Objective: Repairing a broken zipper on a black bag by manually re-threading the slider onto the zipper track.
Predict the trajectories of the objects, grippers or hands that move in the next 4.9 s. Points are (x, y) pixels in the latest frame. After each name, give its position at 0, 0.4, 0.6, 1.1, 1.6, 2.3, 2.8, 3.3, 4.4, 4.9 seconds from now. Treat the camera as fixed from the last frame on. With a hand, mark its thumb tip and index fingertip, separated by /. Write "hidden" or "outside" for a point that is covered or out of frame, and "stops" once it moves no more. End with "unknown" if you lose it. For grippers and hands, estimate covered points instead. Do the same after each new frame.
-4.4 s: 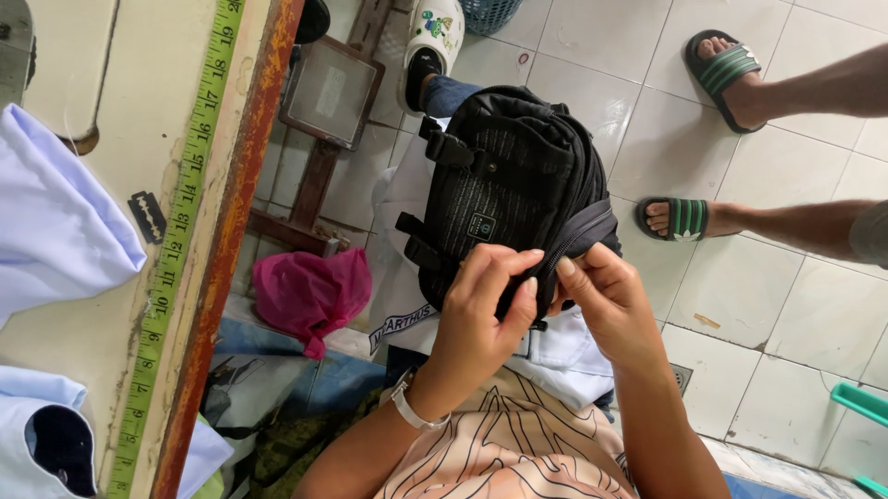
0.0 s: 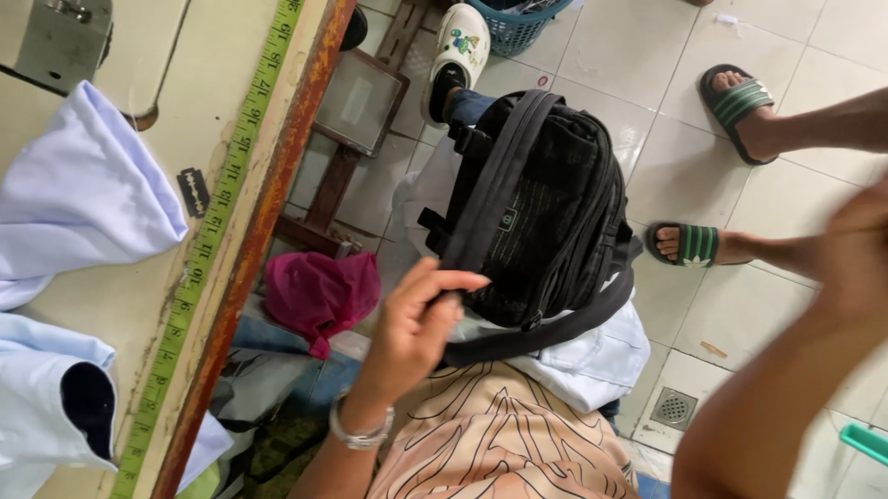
long dark zipper tape: (465, 263) (514, 231) (519, 227) (521, 216) (514, 228) (495, 254) (501, 261) (498, 260) stops
small black zipper slider: hidden (576, 277) (572, 274) (555, 276) (540, 277) (572, 329) (552, 325) (546, 323) (561, 333) (565, 332)
left hand: (457, 297)/(483, 285) (544, 288)/(541, 262) (558, 288)/(547, 266) (542, 272)/(539, 264) (525, 275)/(537, 270) (487, 304)/(512, 307) (494, 315)/(516, 319) (492, 314)/(513, 318) (488, 312)/(511, 310) (491, 311)/(513, 311)
right hand: outside (641, 209)/(593, 199) (653, 217)/(591, 208) (602, 244)/(572, 225) (549, 279)/(545, 260) (585, 335)/(573, 319) (561, 334)/(557, 327) (558, 327)/(551, 324) (576, 339)/(572, 326) (579, 332)/(565, 317)

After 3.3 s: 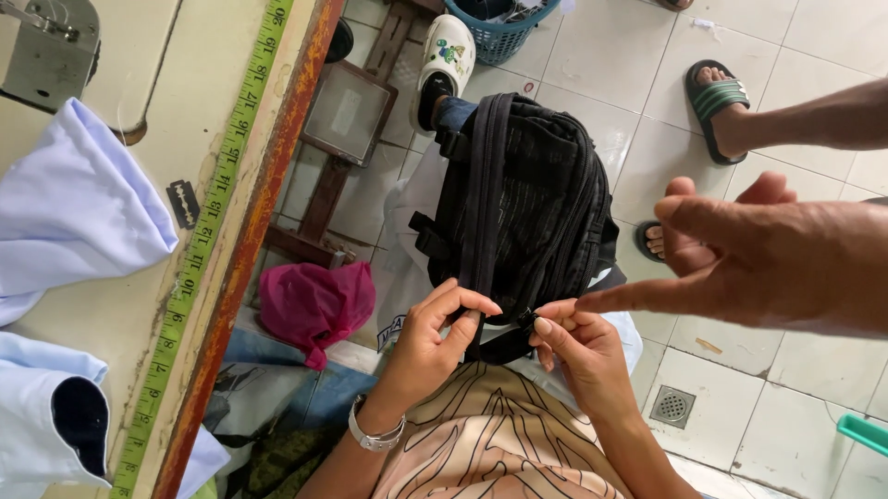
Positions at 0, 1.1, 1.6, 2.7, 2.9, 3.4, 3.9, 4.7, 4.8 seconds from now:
black bag with buckles: (524, 211) (524, 211) (524, 211) (525, 194) (530, 190) (536, 168) stops
long dark zipper tape: (479, 258) (473, 255) (474, 256) (483, 238) (487, 224) (499, 187) (497, 189) (504, 211) (504, 213)
small black zipper slider: (530, 319) (545, 329) (548, 327) (568, 298) (569, 284) (582, 239) (575, 245) (580, 252) (578, 254)
left hand: (474, 311)/(495, 314) (471, 309)/(494, 307) (473, 309)/(495, 307) (493, 274)/(494, 268) (494, 258)/(496, 255) (502, 214)/(510, 218) (507, 214)/(518, 209) (495, 247)/(485, 204) (497, 249)/(485, 204)
right hand: (541, 323)/(534, 320) (560, 333)/(555, 321) (562, 327)/(548, 312) (579, 307)/(569, 289) (579, 293)/(573, 276) (582, 249)/(581, 234) (580, 254)/(584, 233) (585, 261)/(581, 248) (583, 262)/(577, 250)

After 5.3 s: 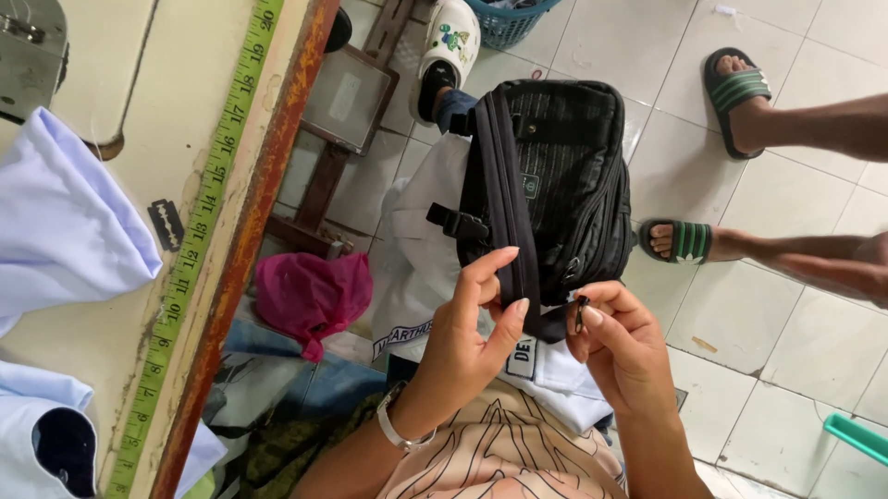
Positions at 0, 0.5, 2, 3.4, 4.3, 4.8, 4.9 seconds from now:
long dark zipper tape: (520, 263) (524, 258) (390, 348) (471, 372) (476, 383) (557, 367) (558, 368)
small black zipper slider: (580, 306) (550, 327) hidden hidden (499, 346) (511, 341) (514, 340)
left hand: (520, 306)/(511, 250) (543, 315)/(561, 303) (374, 200)/(408, 208) (457, 337)/(475, 330) (485, 351)/(486, 348) (508, 351)/(510, 350) (511, 350)/(512, 350)
right hand: (588, 313)/(579, 300) (558, 326)/(548, 314) (482, 427)/(481, 431) (454, 383)/(458, 387) (509, 352)/(504, 358) (632, 281)/(625, 282) (625, 275)/(619, 276)

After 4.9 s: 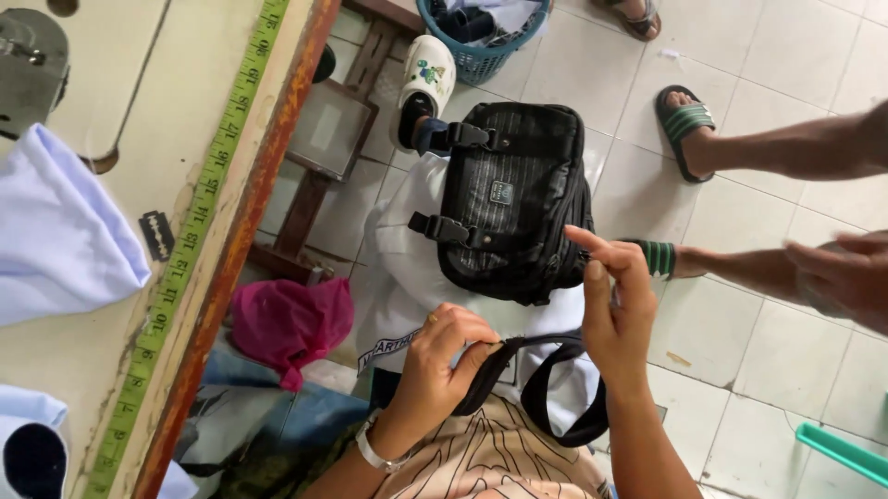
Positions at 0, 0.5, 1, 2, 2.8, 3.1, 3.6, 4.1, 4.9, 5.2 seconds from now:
long dark zipper tape: (537, 353) (487, 373) (480, 366) (466, 380) (491, 374) (466, 360) (477, 359) (469, 355) (476, 344) (479, 344)
small black zipper slider: (495, 331) (506, 325) (508, 315) (484, 339) (530, 335) (546, 333) (543, 310) (528, 303) (527, 309) (524, 311)
left hand: (493, 340)/(494, 340) (496, 321)/(495, 320) (485, 319)/(488, 318) (475, 342)/(474, 343) (474, 332)/(475, 335) (453, 318)/(457, 317) (476, 328)/(480, 311) (479, 327)/(480, 312) (476, 331)/(478, 323) (485, 332)/(487, 324)
right hand: (592, 264)/(587, 266) (521, 327)/(512, 339) (518, 319)/(512, 331) (492, 342)/(494, 353) (514, 313)/(506, 326) (543, 346)/(535, 323) (552, 315)/(541, 297) (534, 312)/(530, 291) (532, 320)/(534, 305) (536, 317)/(529, 307)

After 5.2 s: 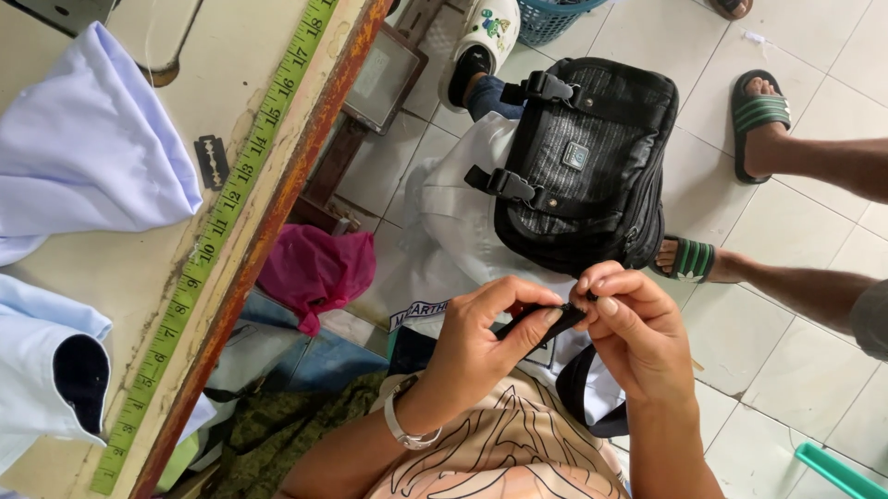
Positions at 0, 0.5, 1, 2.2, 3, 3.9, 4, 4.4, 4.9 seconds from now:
long dark zipper tape: (548, 326) (553, 321) (558, 325) (541, 325) (518, 334) (523, 337) (524, 336) (520, 348) (527, 353)
small black zipper slider: (591, 297) (586, 292) (577, 299) (561, 281) (548, 290) (552, 300) (552, 299) (545, 306) (544, 309)
left hand: (557, 314)/(558, 305) (556, 306)/(559, 299) (560, 300)/(560, 297) (560, 285)/(562, 271) (542, 289)/(547, 287) (544, 296)/(551, 290) (544, 294)/(550, 287) (538, 302)/(542, 292) (537, 307)/(540, 305)
right hand: (603, 305)/(598, 293) (588, 308)/(601, 295) (587, 316)/(613, 295) (633, 269)/(613, 267) (562, 296)/(562, 303) (567, 305)/(570, 307) (568, 301)/(569, 306) (561, 305)/(556, 295) (556, 308)/(552, 303)

